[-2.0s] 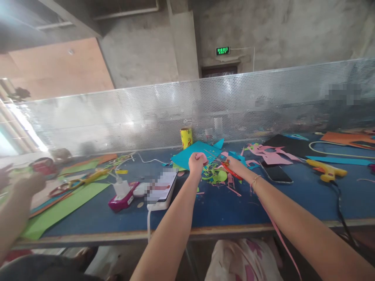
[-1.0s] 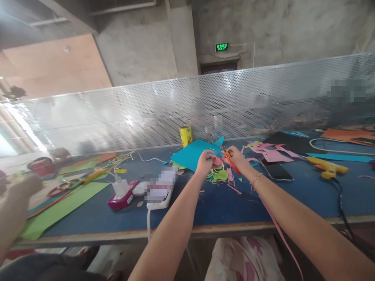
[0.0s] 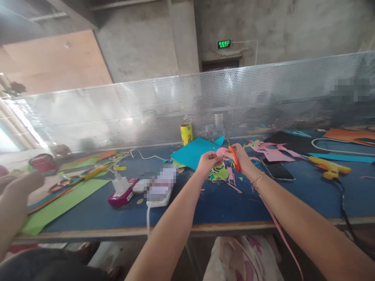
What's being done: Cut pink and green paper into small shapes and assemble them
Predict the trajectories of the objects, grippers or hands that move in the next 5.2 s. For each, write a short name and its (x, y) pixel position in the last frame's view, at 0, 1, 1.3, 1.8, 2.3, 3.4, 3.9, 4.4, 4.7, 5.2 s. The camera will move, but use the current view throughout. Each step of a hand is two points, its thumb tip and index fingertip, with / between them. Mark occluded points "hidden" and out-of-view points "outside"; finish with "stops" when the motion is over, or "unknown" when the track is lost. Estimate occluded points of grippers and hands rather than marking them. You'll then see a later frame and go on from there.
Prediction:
red and yellow handled scissors: (233, 151) (223, 161) (223, 161) (223, 161) (224, 160) stops
small pink paper piece: (221, 152) (210, 142) stops
left hand: (224, 156)/(220, 157) (210, 145)/(208, 148) stops
right hand: (222, 152)/(231, 149) (216, 162)/(223, 159) (215, 162)/(223, 160) (216, 163)/(223, 160) (219, 164)/(223, 160) (219, 164)/(224, 163) (219, 165)/(224, 163) (219, 163)/(225, 165) stops

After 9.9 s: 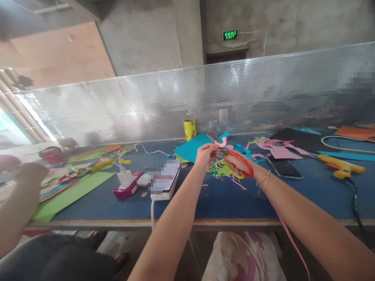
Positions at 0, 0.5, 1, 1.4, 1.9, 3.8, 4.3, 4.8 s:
red and yellow handled scissors: (229, 155) (234, 145) (229, 148) (231, 147) (234, 149) hidden (227, 153) (227, 153)
small pink paper piece: (221, 143) (221, 145) (222, 149) (223, 148) (224, 149) (211, 140) stops
left hand: (220, 146)/(217, 147) (217, 147)/(214, 149) (220, 149)/(219, 152) (219, 148)/(217, 151) (225, 149)/(221, 150) (208, 141)/(208, 142) stops
right hand: (222, 158)/(229, 163) (227, 147)/(234, 149) (225, 153)/(231, 146) (225, 152)/(232, 146) (226, 150)/(233, 147) unknown

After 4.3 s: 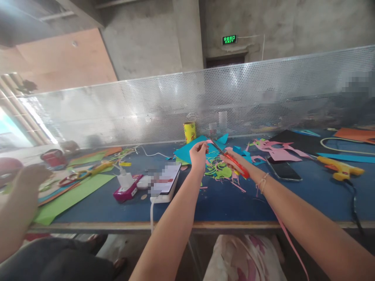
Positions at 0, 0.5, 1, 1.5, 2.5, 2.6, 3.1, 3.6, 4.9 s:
right hand: (219, 156)/(224, 159) (218, 156)/(225, 159) (218, 158)/(225, 159) (219, 158)/(226, 159) (219, 164)/(228, 160) (219, 163)/(228, 161) (218, 160)/(226, 160) stops

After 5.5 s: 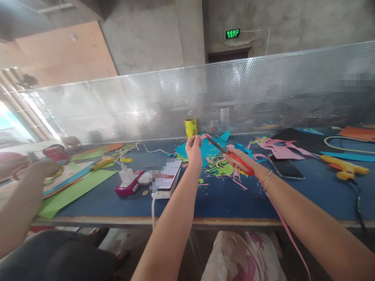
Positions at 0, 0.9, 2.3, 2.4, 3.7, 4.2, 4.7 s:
small pink paper piece: (206, 136) (209, 133) (212, 140) (212, 140) (214, 139) stops
left hand: (199, 135)/(200, 138) (209, 139)/(206, 141) (211, 141)/(210, 143) (212, 141)/(210, 143) (213, 142)/(211, 144) (213, 141)/(211, 144) (216, 143)/(214, 145)

